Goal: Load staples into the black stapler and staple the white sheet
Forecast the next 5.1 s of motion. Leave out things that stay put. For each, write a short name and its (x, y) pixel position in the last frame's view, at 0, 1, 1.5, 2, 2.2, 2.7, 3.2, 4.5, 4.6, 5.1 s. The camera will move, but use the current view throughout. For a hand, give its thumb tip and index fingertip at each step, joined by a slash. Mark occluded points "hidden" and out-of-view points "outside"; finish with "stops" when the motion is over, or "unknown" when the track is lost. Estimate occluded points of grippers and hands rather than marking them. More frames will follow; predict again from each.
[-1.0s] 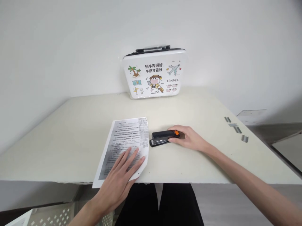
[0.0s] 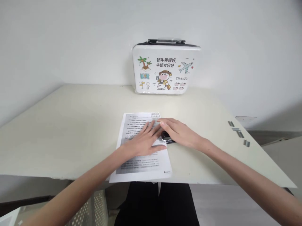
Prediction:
right hand: (161, 124)/(154, 125) (160, 127)/(154, 126) (158, 128)/(153, 127) (160, 128)/(155, 127) (159, 128)/(155, 127) (159, 129)/(154, 128) (159, 128)/(155, 128) (157, 132)/(153, 127) (157, 131)/(153, 127) (168, 140)/(166, 136)

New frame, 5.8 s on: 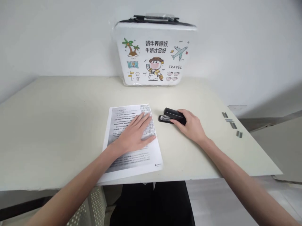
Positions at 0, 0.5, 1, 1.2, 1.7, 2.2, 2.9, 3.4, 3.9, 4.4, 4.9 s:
black stapler: (173, 117) (176, 115) (179, 115) (179, 115) (187, 113) (186, 111) (144, 114) (146, 114) (146, 114) (144, 113) (142, 114)
white printed sheet: (131, 139) (131, 139) (131, 129) (144, 124) (191, 113) (193, 119) stops
left hand: (155, 137)/(153, 117) (152, 127)/(155, 112) (111, 146)/(114, 126) (127, 141)/(129, 122) (175, 126)/(176, 113) (164, 117)/(165, 116) (126, 104)/(128, 105) (123, 103)/(126, 104) (119, 101)/(121, 102) (121, 101)/(128, 104) (125, 107)/(133, 106)
right hand: (172, 119)/(175, 113) (173, 117)/(175, 111) (176, 118)/(176, 112) (176, 119)/(176, 113) (183, 116)/(183, 110) (184, 115)/(183, 109) (145, 117)/(145, 111) (157, 106)/(153, 112) (149, 116)/(150, 113) (153, 117)/(149, 113) (153, 117)/(145, 118)

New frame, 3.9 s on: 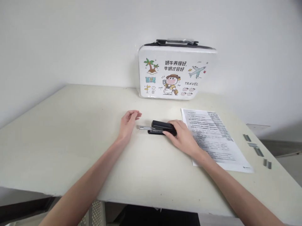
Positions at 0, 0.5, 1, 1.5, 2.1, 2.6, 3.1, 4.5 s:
black stapler: (163, 128) (163, 128) (163, 129) (164, 128) (168, 123) (167, 124) (147, 114) (143, 108)
left hand: (137, 112)/(139, 113) (138, 112)/(145, 116) (142, 117)/(149, 118) (142, 117)/(149, 118) (145, 123)/(149, 115) (147, 125)/(149, 125) (148, 126)/(150, 126) (157, 118)/(162, 125)
right hand: (166, 130)/(166, 126) (170, 132)/(166, 128) (170, 132)/(164, 133) (172, 131)/(165, 132) (178, 129)/(170, 127) (175, 128)/(171, 125) (145, 115)/(151, 114) (239, 136)/(241, 132)

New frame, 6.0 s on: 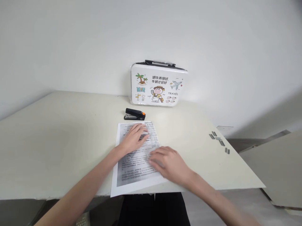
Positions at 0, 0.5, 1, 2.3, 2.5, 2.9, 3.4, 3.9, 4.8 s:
black stapler: (135, 115) (135, 116) (164, 119) (181, 144) (182, 144) (183, 143) (183, 144) (183, 145) (150, 116)
left hand: (149, 135)/(149, 133) (146, 138)/(148, 132) (146, 137)/(147, 132) (168, 151)/(168, 146) (170, 150)/(168, 145) (171, 146)/(167, 146) (168, 147)/(165, 147) (169, 147)/(167, 146) (125, 148)/(121, 130)
right hand: (151, 160)/(149, 159) (138, 119)/(140, 113) (164, 122)/(167, 119) (189, 136)/(182, 141) (189, 136)/(181, 140) (190, 135)/(181, 140) (190, 135)/(182, 140) (183, 144)/(180, 139) (151, 117)/(154, 115)

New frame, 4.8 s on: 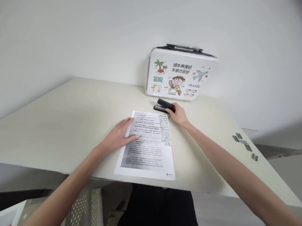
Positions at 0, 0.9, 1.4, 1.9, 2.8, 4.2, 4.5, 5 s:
black stapler: (165, 107) (143, 103) (143, 103) (143, 103) (143, 103) (193, 133) (200, 143) (198, 144)
bunch of staple strips: (245, 144) (246, 142) (221, 125) (166, 107) (156, 107) (163, 106) stops
left hand: (138, 136)/(135, 119) (139, 133)/(138, 120) (132, 127)/(136, 125) (123, 125)/(128, 126) (124, 126)/(127, 127) (188, 133)/(187, 127) (196, 145)/(195, 137) (188, 144)/(181, 143)
right hand: (166, 108)/(169, 106) (241, 152)/(249, 141) (214, 125)/(217, 120) (161, 108)/(162, 103) (162, 104)/(158, 103) (214, 134)/(204, 134) (213, 134)/(203, 135) (211, 135)/(202, 136)

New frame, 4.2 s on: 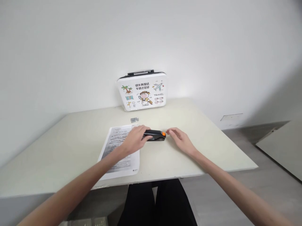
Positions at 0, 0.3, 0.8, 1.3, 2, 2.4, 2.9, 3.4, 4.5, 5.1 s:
black stapler: (154, 135) (162, 141) stops
left hand: (151, 136)/(151, 132) (160, 143)/(159, 138) (154, 145)/(150, 145) (153, 146)/(150, 145) (153, 146)/(150, 144) (152, 146)/(149, 144) (154, 147)/(150, 145) (154, 146)/(150, 145) (152, 147)/(150, 145) (144, 147)/(143, 146)
right hand: (170, 131)/(167, 133) (169, 132)/(167, 134) (169, 133)/(166, 136) (168, 133)/(166, 137) (168, 133)/(166, 137) (168, 133)/(166, 137) (169, 133)/(166, 138) (169, 133)/(165, 137) (169, 133)/(166, 138) (169, 134)/(168, 141)

